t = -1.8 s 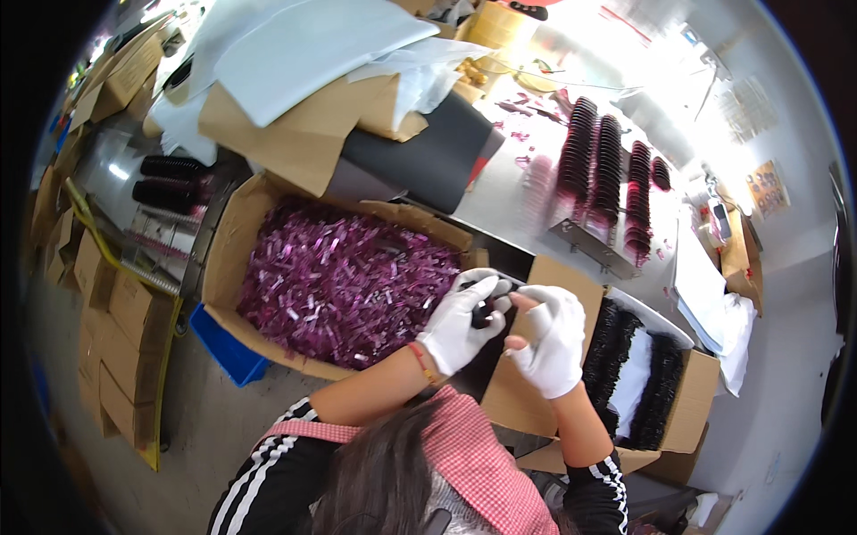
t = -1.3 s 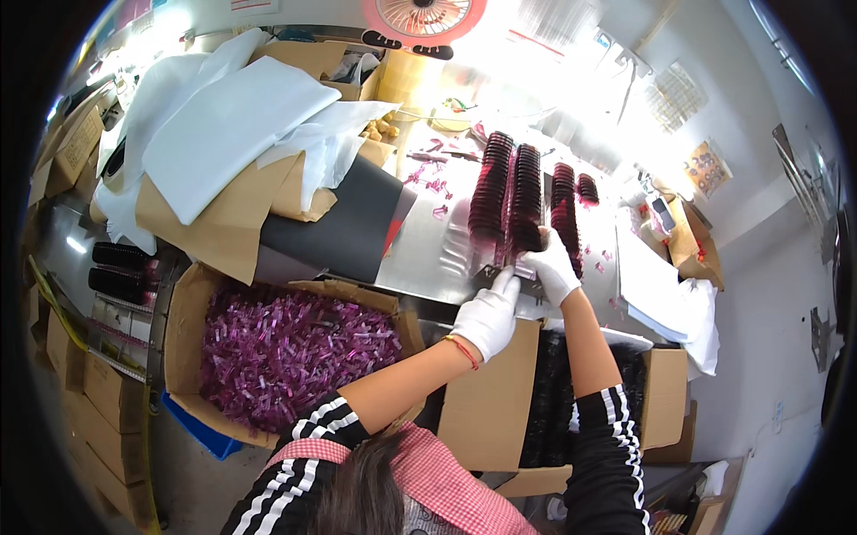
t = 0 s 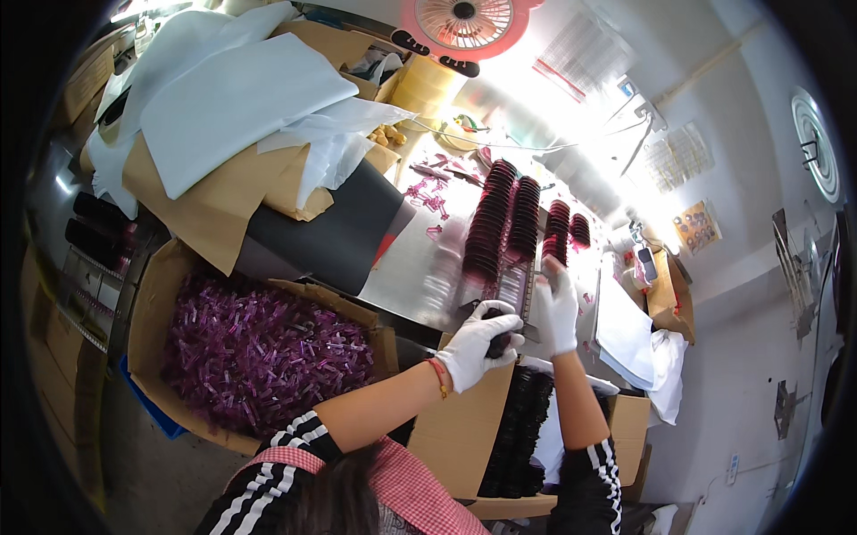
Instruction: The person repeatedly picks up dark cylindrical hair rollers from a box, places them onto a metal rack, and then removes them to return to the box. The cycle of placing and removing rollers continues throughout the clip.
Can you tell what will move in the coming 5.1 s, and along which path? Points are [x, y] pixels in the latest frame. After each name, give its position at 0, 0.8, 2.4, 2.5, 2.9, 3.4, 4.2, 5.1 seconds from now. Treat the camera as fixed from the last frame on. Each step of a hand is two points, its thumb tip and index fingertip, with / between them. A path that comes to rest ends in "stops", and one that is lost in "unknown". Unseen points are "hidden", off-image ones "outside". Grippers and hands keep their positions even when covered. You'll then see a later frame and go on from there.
metal lens rack: [520, 261] [514, 260] [520, 239] [514, 232] [513, 245] [513, 260] [498, 257] [503, 249]
stack of dark lenses: [498, 337] [493, 325] hidden hidden hidden [500, 317] [484, 331] [511, 343]
left hand: [515, 316]/[508, 310] [497, 330]/[510, 311] [512, 327]/[515, 316] [512, 325]/[514, 315] [541, 277]/[538, 267] [510, 325]/[507, 299] [482, 341]/[499, 318] [512, 317]/[515, 301]
right hand: [532, 283]/[548, 259] [506, 257]/[517, 222] [511, 223]/[514, 198] [505, 218]/[507, 197] [533, 265]/[533, 241] [520, 210]/[544, 190] [493, 200]/[508, 173] [513, 347]/[537, 317]

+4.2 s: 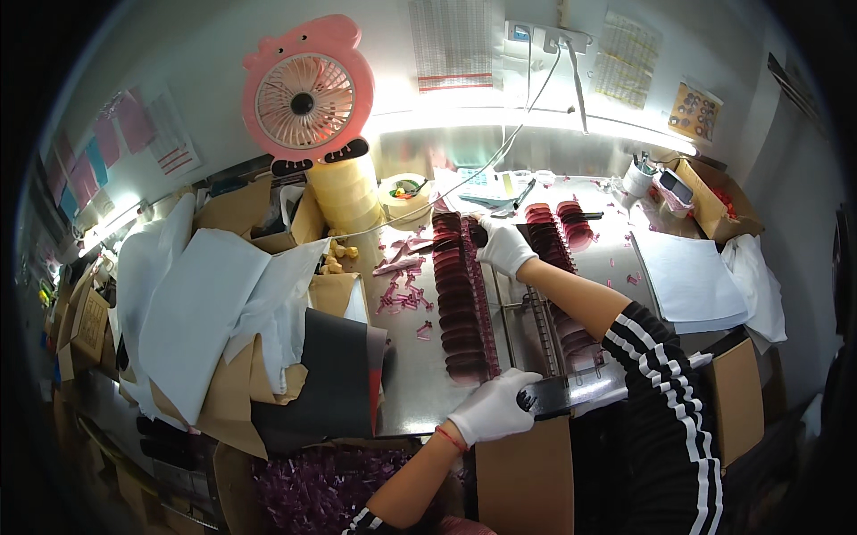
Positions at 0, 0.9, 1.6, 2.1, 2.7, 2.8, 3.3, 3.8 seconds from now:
metal lens rack: [512, 308] [509, 301] [509, 301] [509, 301] [509, 301] [509, 301] [509, 301] [506, 291]
stack of dark lenses: [526, 399] [543, 420] [667, 479] [659, 494] hidden hidden hidden hidden
stack of dark lenses: hidden [569, 301] [569, 301] [569, 301] [564, 315] [560, 323] [553, 382] [563, 368]
left hand: [526, 414]/[538, 377] [526, 401]/[531, 371] [651, 502]/[663, 463] [631, 482]/[658, 454] [572, 341]/[552, 312] [572, 347]/[553, 332] [543, 369]/[536, 361] [565, 320]/[537, 270]
right hand: [477, 250]/[475, 212] [541, 430]/[557, 386] [665, 494]/[671, 467] [656, 493]/[662, 472] [510, 405]/[516, 367] [503, 414]/[508, 376] [542, 394]/[573, 344] [551, 380]/[548, 360]

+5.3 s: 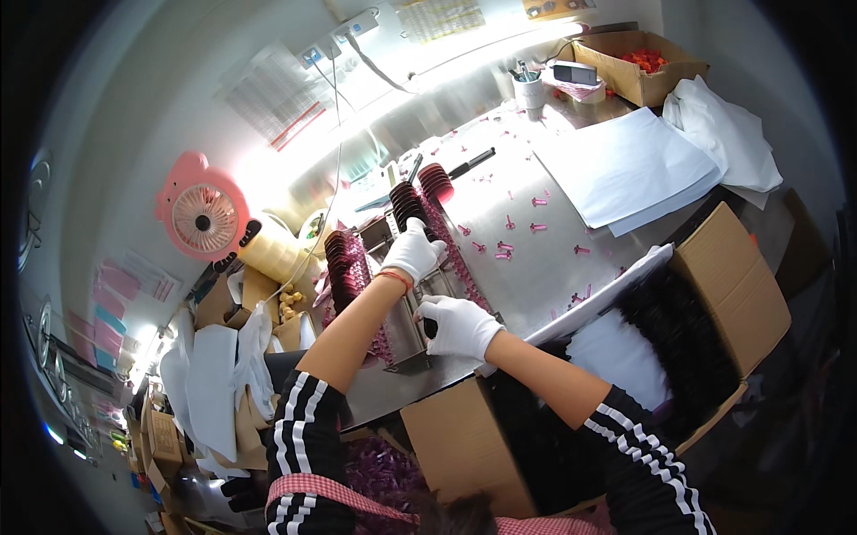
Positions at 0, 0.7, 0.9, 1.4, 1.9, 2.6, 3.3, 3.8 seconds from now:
stack of dark lenses: [430, 325] [420, 327] [425, 375] [422, 496] [498, 493] [622, 441] stops
left hand: [446, 242]/[422, 232] [413, 302]/[428, 298] [438, 353]/[436, 327] [421, 474]/[441, 461] [513, 497]/[515, 483] [605, 393]/[605, 372] [419, 228]/[392, 189] [423, 223]/[412, 223]
right hand: [431, 338]/[422, 317] [415, 352]/[414, 285] [431, 397]/[418, 306] [418, 465]/[419, 456] [562, 408]/[552, 382] [655, 352]/[642, 329] [427, 308]/[419, 274] [429, 306]/[418, 278]

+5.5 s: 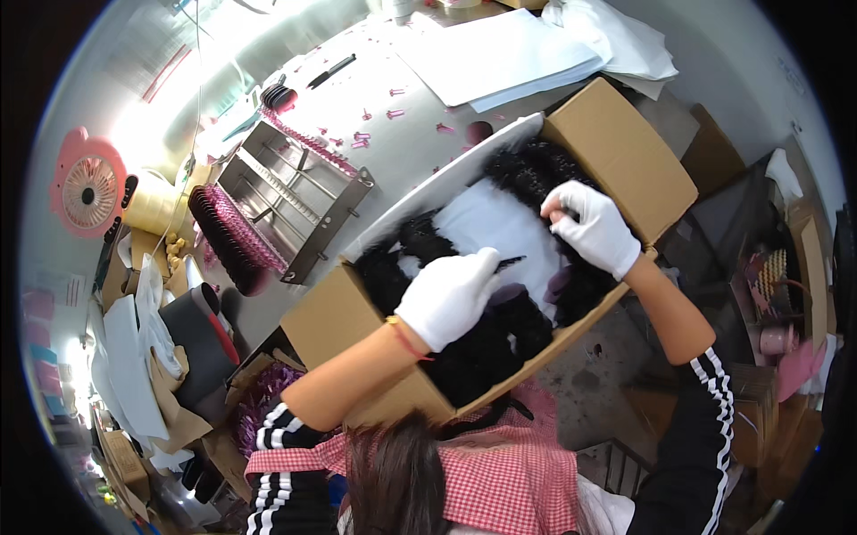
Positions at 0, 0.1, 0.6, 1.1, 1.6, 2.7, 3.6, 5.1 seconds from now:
stack of dark lenses: [506, 263] [522, 268] [545, 290] hidden hidden hidden hidden hidden
single purple lens: [478, 132] [478, 132] [478, 132] [478, 132] [478, 132] [478, 132] [470, 136] [551, 270]
left hand: [488, 277]/[482, 260] [508, 283]/[499, 274] [537, 279]/[519, 274] [538, 265]/[517, 263] [554, 272]/[530, 270] [584, 341]/[598, 328] [571, 287]/[569, 275] [326, 508]/[341, 491]
right hand: [550, 212]/[548, 207] [564, 232]/[562, 226] [548, 301]/[554, 285] [640, 285]/[627, 263] unknown

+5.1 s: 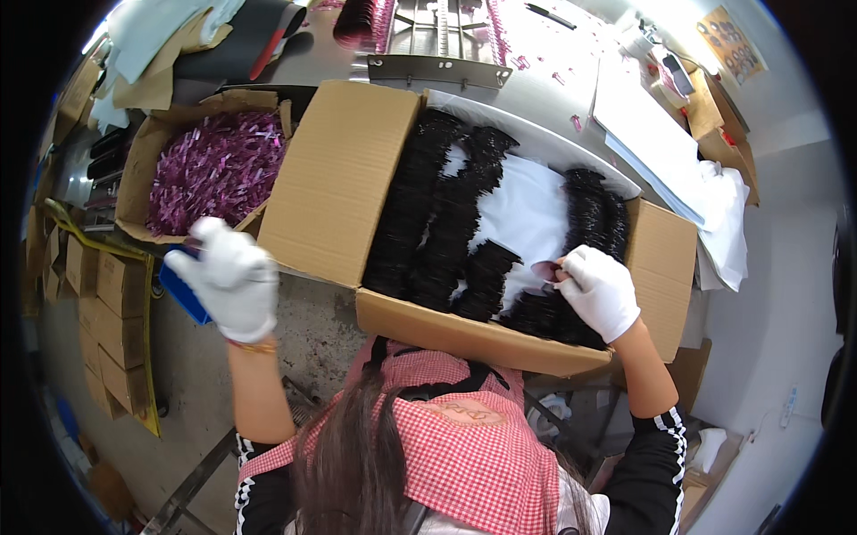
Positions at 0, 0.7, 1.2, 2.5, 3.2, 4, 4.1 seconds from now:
metal lens rack: [442, 29] [441, 16] [438, 26] [456, 33] [461, 27] stops
stack of dark lenses: outside outside outside [538, 4] [553, 94] [470, 89] [484, 99]
left hand: [166, 251]/[197, 243] [490, 90]/[484, 56] [484, 98]/[466, 91] [487, 112]/[472, 98] [524, 104]/[495, 71] [406, 87]/[411, 109] [360, 86]/[378, 110]
right hand: [559, 281]/[559, 273] [541, 79]/[532, 63] [500, 2]/outside [535, 16]/outside [537, 112]/[532, 79] [480, 117]/[462, 86] [490, 126]/[472, 96]

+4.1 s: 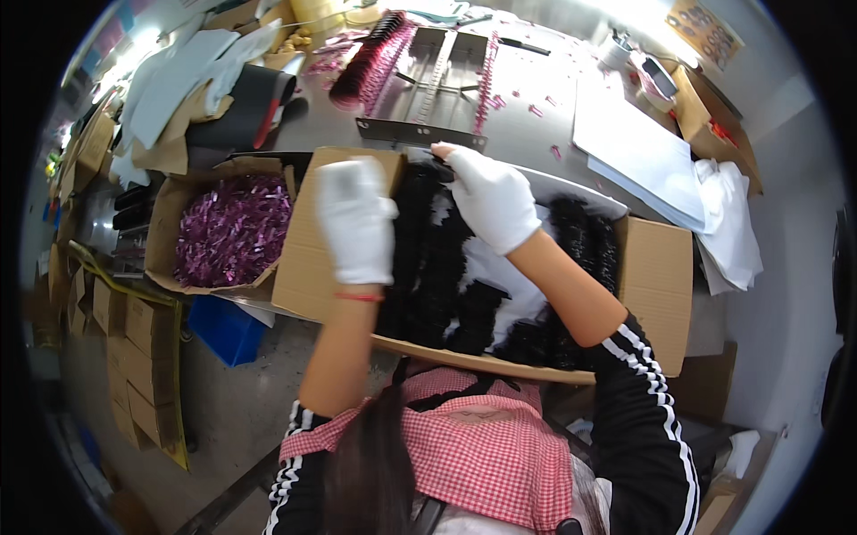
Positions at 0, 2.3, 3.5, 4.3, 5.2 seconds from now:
metal lens rack: [433, 86] [450, 78] [512, 74] stops
stack of dark lenses: [347, 88] [376, 98] [519, 109] [515, 103] [537, 97]
left hand: [340, 163]/[360, 180] [396, 135]/[383, 126] [456, 91]/[437, 83] [464, 88]/[455, 96] [438, 75]/[429, 65]
right hand: [460, 178]/[440, 154] [429, 146]/[442, 138] [501, 123]/[506, 106] [496, 127]/[496, 92] [508, 112]/[523, 92]

